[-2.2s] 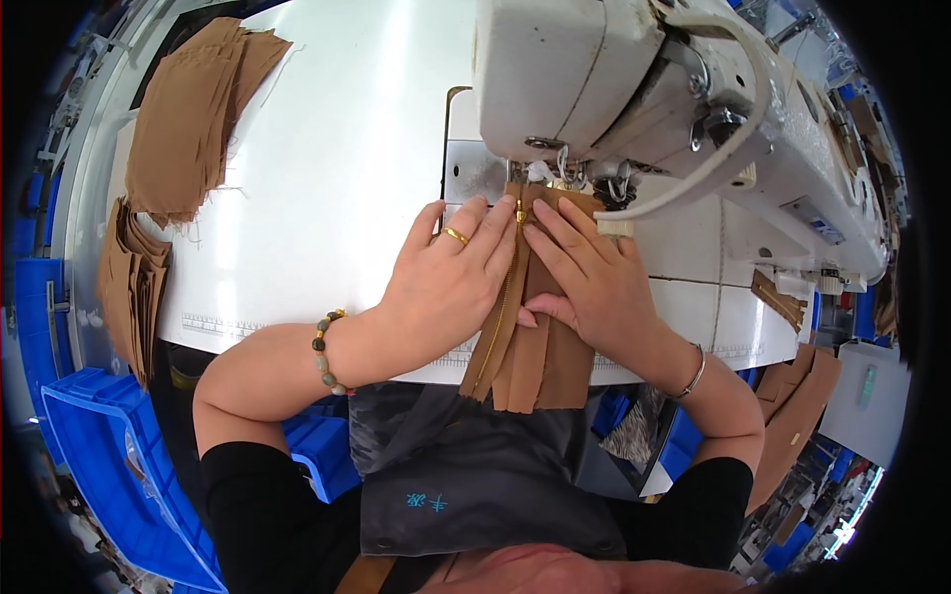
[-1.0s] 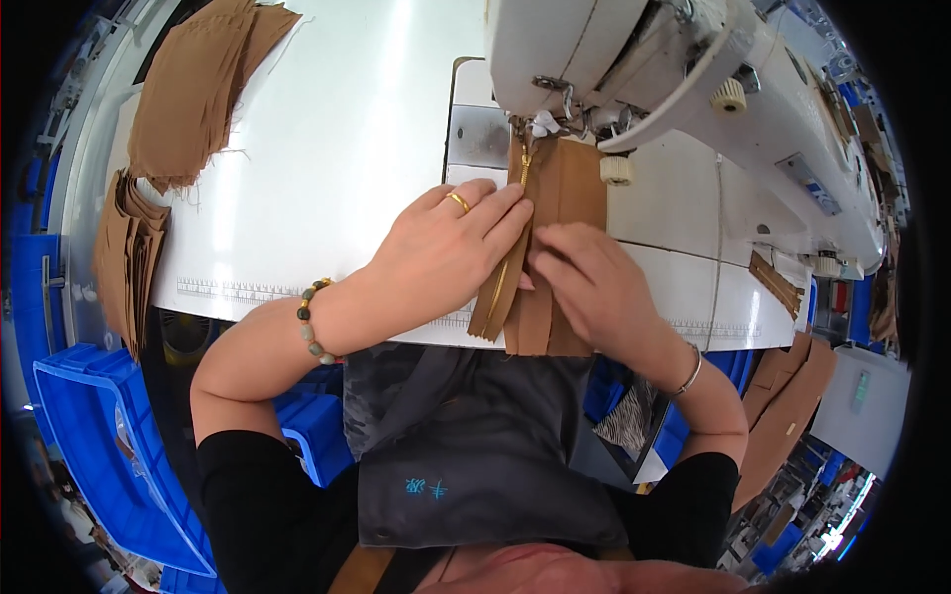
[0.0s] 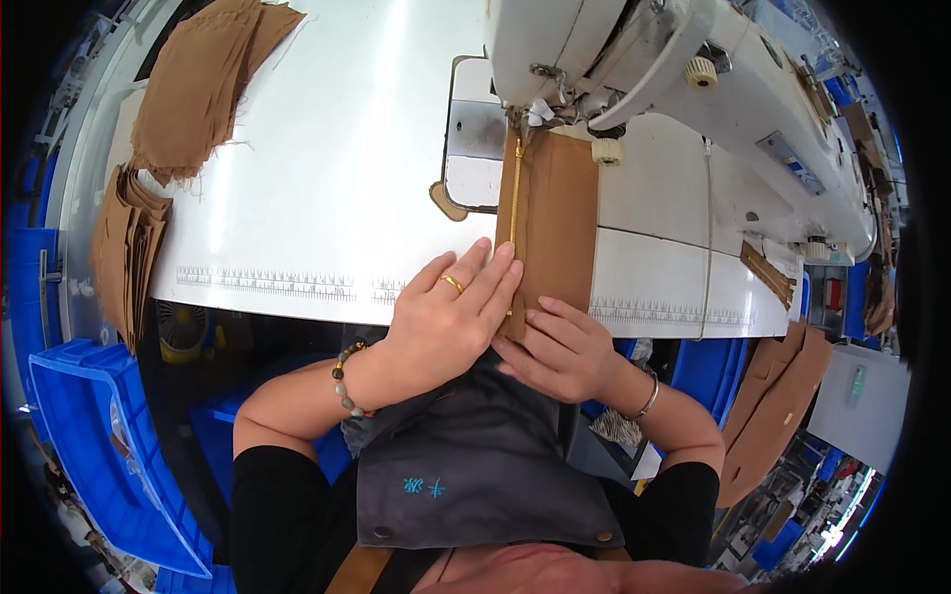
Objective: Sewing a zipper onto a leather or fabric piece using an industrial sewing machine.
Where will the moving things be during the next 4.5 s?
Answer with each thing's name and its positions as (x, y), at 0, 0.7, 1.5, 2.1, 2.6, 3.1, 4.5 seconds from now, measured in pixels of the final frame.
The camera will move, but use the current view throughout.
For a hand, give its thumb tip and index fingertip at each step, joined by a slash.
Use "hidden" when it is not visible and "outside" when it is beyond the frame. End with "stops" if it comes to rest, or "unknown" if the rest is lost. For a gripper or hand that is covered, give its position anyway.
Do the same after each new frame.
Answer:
folded brown fabric strip: (557, 233) (551, 238) (559, 240) (556, 237) (547, 240) (548, 243) (581, 321)
brown panel with zipper slot: (114, 252) (114, 252) (106, 251) (72, 258) (194, 251) (390, 265) (473, 256)
left hand: (486, 306)/(510, 264) (492, 359)/(512, 314) (129, 252)/(124, 245) (37, 255)/(41, 259) (167, 408)/(165, 343) (383, 150)/(369, 128) (490, 214)/(507, 152)
right hand: (507, 357)/(512, 346) (507, 267)/(510, 171) (515, 250)/(521, 162) (513, 252)/(518, 165) (510, 243)/(514, 169) (508, 234)/(509, 172) (521, 238)/(515, 188)

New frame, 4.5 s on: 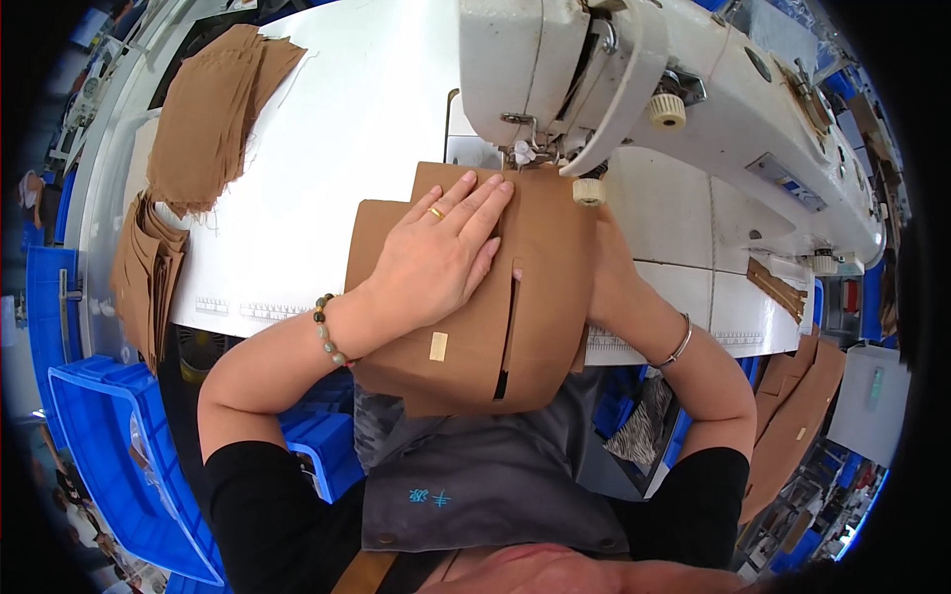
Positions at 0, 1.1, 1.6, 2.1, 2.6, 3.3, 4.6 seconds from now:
folded brown fabric strip: (581, 349) hidden hidden hidden hidden hidden (585, 316)
brown panel with zipper slot: (473, 290) (459, 261) (454, 256) stops
left hand: (490, 247)/(504, 185) (478, 158)/(487, 114) (485, 222)/(492, 172) (487, 228)/(506, 180) (483, 224)/(505, 182) (480, 229)/(506, 187) (500, 245)/(504, 190)
right hand: (522, 269)/(514, 220) (521, 272)/(512, 213) (520, 268)/(515, 214) (516, 275)/(521, 205) (523, 265)/(519, 216) (519, 279)/(520, 216) (556, 295)/(582, 270)

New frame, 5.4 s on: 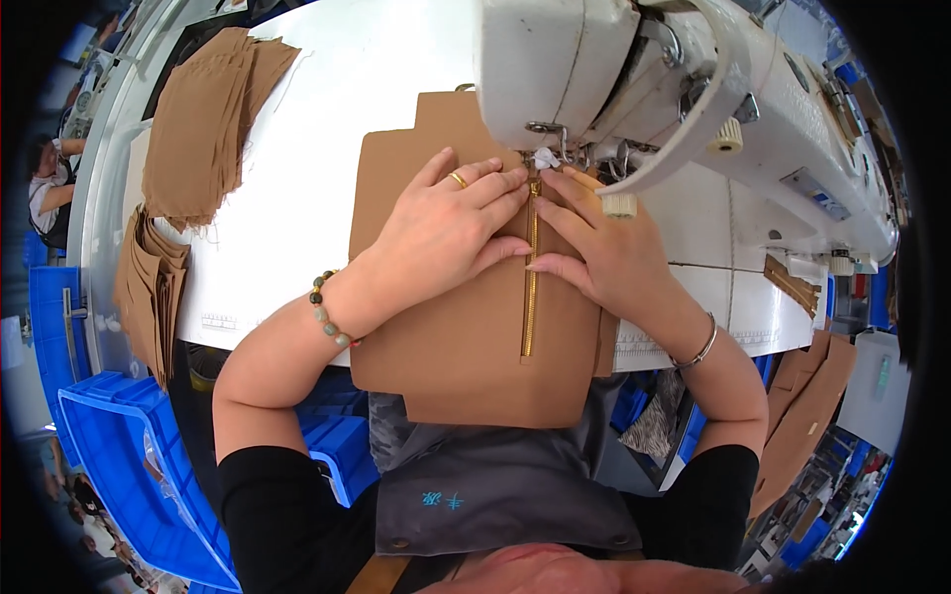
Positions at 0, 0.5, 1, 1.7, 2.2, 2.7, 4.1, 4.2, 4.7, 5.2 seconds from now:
brown zipper with gold teeth: (532, 267) (532, 267) (531, 267) (533, 264) (533, 261) (533, 263) (532, 266) (532, 266) (534, 254) (533, 238)
folded brown fabric strip: (608, 327) (610, 285) (609, 287) (611, 284) (611, 282) (612, 293) (609, 327) (610, 327) (609, 320) (612, 312)
brown panel with zipper slot: (481, 264) (480, 264) (481, 265) (480, 263) (480, 260) (482, 263) (481, 265) (480, 265) (480, 256) (480, 245)
left hand: (518, 250)/(520, 189) (521, 248)/(523, 186) (519, 248)/(516, 191) (528, 262)/(520, 186) (526, 260)/(518, 185) (523, 269)/(529, 212) (519, 275)/(516, 204) (515, 277)/(516, 203) (517, 263)/(521, 191) (516, 249)/(520, 180)
right hand: (536, 268)/(543, 206) (889, 231)/(879, 226) (889, 248)/(883, 236) (712, 246)/(720, 233) (631, 143)/(620, 139) (563, 219)/(558, 201) (540, 280)/(537, 204) (540, 278)/(541, 212) (542, 272)/(539, 192) (538, 259)/(536, 179)

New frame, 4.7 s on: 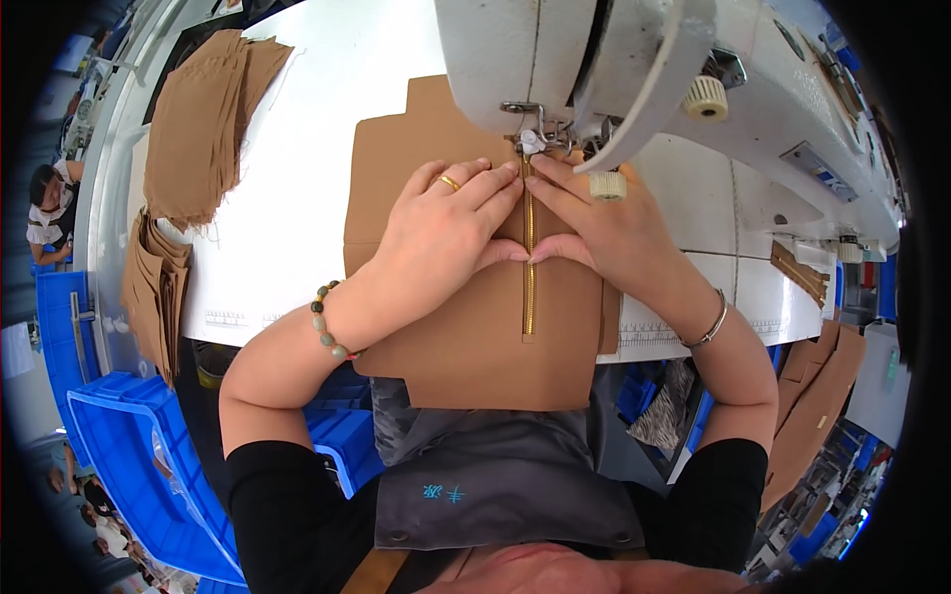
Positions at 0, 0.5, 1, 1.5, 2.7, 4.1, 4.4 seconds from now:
brown zipper with gold teeth: (530, 242) (529, 226) stops
folded brown fabric strip: (609, 309) (611, 301) (612, 300) (611, 226) (592, 282) (611, 253) (611, 242)
brown panel with zipper slot: (475, 245) (476, 234) (477, 232) (475, 227) (474, 226) (481, 233) (481, 232)
left hand: (514, 251)/(515, 179) (513, 238)/(514, 167) (515, 232)/(514, 164) (504, 392)/(520, 305) (469, 288)/(479, 274) (515, 399)/(521, 332) (516, 368)/(520, 324)
right hand: (540, 260)/(534, 179) (535, 248)/(530, 166) (538, 247)/(531, 166) (586, 284)/(598, 251) (551, 345)/(541, 320) (622, 337)/(623, 321) (545, 346)/(540, 322)

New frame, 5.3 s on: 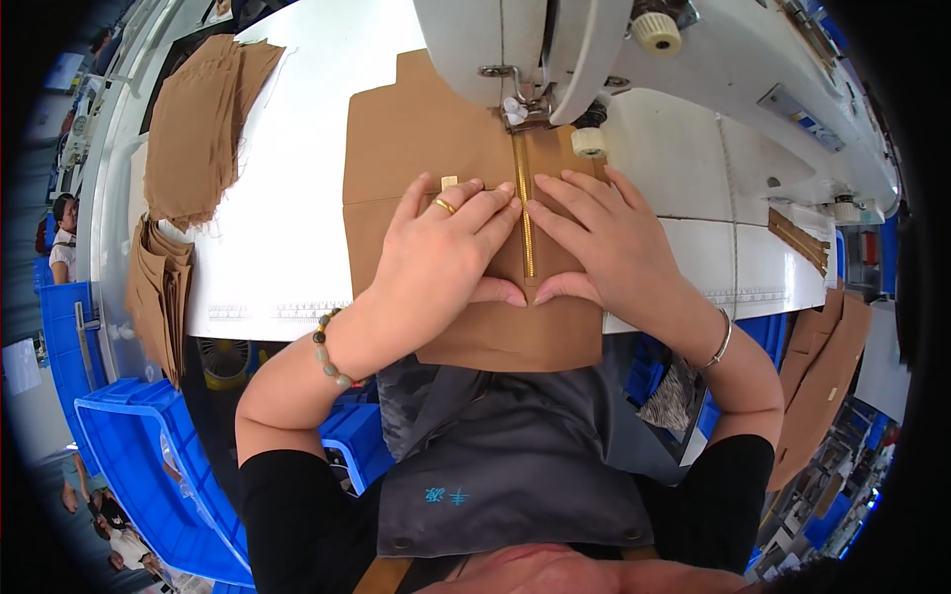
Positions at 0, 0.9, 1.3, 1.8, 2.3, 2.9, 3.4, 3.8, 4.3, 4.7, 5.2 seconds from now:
brown zipper with gold teeth: (525, 193) (518, 143) (517, 144) (516, 138) (519, 140) hidden hidden hidden hidden hidden hidden
brown panel with zipper slot: (473, 200) (472, 153) (473, 150) (464, 117) (446, 104) (441, 97) (438, 93) (435, 90) (440, 89) stops
left hand: (510, 296)/(514, 202) (506, 234)/(498, 160) (506, 253)/(506, 184) (509, 204)/(501, 149) (515, 220)/(505, 162) (514, 220)/(511, 160) (518, 213)/(506, 151) (516, 208)/(505, 145) (519, 207)/(504, 144) (528, 206)/(508, 145) (528, 208)/(507, 147)
right hand: (544, 294)/(536, 207) (539, 253)/(532, 201) (541, 258)/(532, 208) (532, 207)/(537, 171) (537, 207)/(530, 159) (557, 180)/(547, 145) (535, 191)/(533, 149) (535, 188)/(538, 155) (534, 186)/(532, 148) unknown

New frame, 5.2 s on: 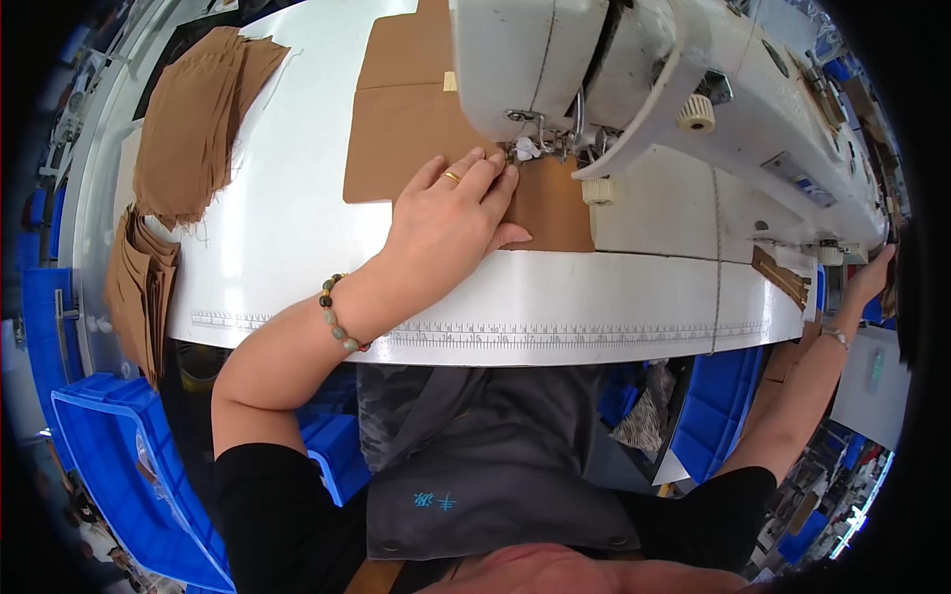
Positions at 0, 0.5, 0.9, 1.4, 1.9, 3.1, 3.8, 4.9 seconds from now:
folded brown fabric strip: hidden hidden hidden hidden (587, 253) (623, 244) hidden (518, 212)
brown panel with zipper slot: (450, 107) (447, 108) (444, 108) (465, 141) (582, 190) (592, 182) (596, 193) (596, 173)
left hand: (520, 237)/(505, 174) (520, 236)/(504, 173) (519, 231)/(510, 169) (533, 225)/(550, 188) (460, 222)/(497, 221) (539, 197)/(567, 166) (534, 228)/(575, 183) (488, 195)/(480, 193)
right hand: (881, 238)/(874, 229) (883, 246)/(877, 239) (875, 249)/(868, 231) (871, 251)/(864, 234) (891, 215)/(882, 209) (714, 310)/(716, 287) (624, 228)/(620, 200) (559, 210)/(550, 185)

